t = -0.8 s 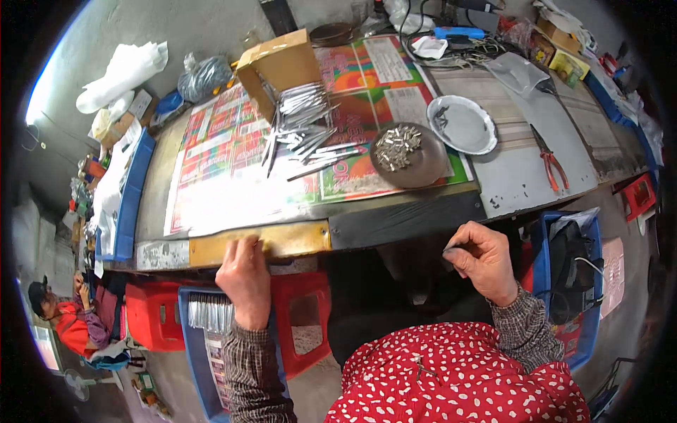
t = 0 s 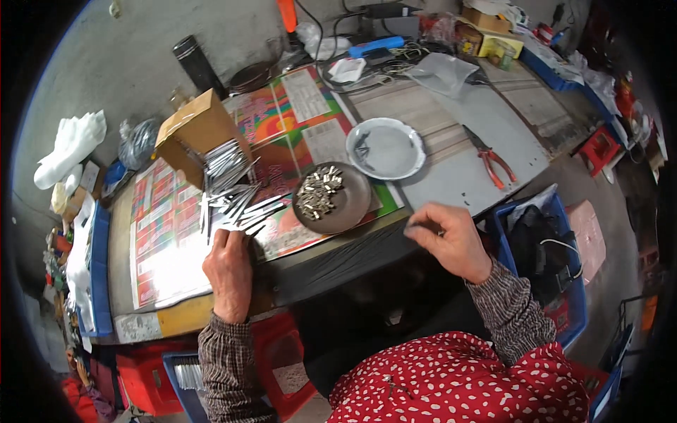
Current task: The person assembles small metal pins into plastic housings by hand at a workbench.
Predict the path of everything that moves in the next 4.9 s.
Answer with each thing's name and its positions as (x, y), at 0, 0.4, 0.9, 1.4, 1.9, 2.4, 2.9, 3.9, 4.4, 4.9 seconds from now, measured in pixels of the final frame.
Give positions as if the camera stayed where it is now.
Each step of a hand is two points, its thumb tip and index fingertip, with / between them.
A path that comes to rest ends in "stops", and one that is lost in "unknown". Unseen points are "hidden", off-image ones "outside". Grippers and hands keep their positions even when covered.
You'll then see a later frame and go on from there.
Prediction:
slim silver tube: (251, 231) (251, 231) (251, 231) (251, 231) (251, 231) (251, 231) (256, 231) (332, 288) outside outside
left hand: (242, 241)/(241, 240) (246, 240)/(244, 238) (245, 238)/(244, 237) (246, 238)/(243, 236) (247, 238)/(244, 236) (245, 238)/(242, 236) (245, 237)/(242, 236) (336, 301)/(339, 287) outside outside
right hand: (410, 231)/(414, 226) (424, 151)/(424, 142) (421, 142)/(422, 143) (415, 141)/(420, 142) (432, 259)/(430, 248) (428, 158)/(425, 150) (411, 145)/(420, 144) (426, 248)/(422, 237) (420, 293)/(419, 285) (426, 303)/(426, 294)

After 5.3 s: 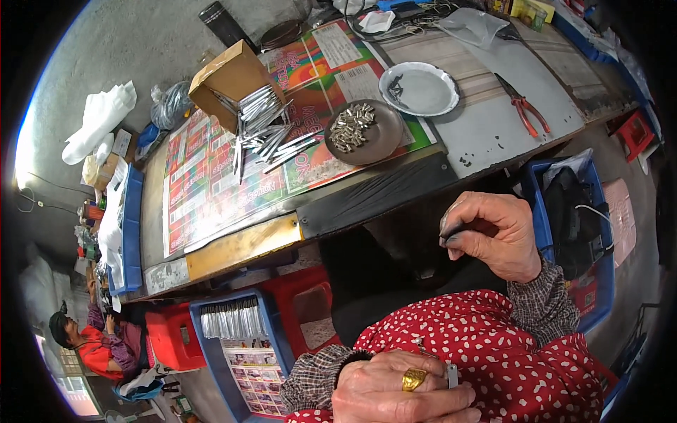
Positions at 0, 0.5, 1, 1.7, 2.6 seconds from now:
slim silver tube: (453, 378) (454, 374) (458, 375) (464, 376) (468, 382)
right hand: (449, 240)/(447, 229) (444, 242)/(440, 233) (446, 243)/(442, 234) (445, 245)/(442, 236) (441, 252)/(438, 241)

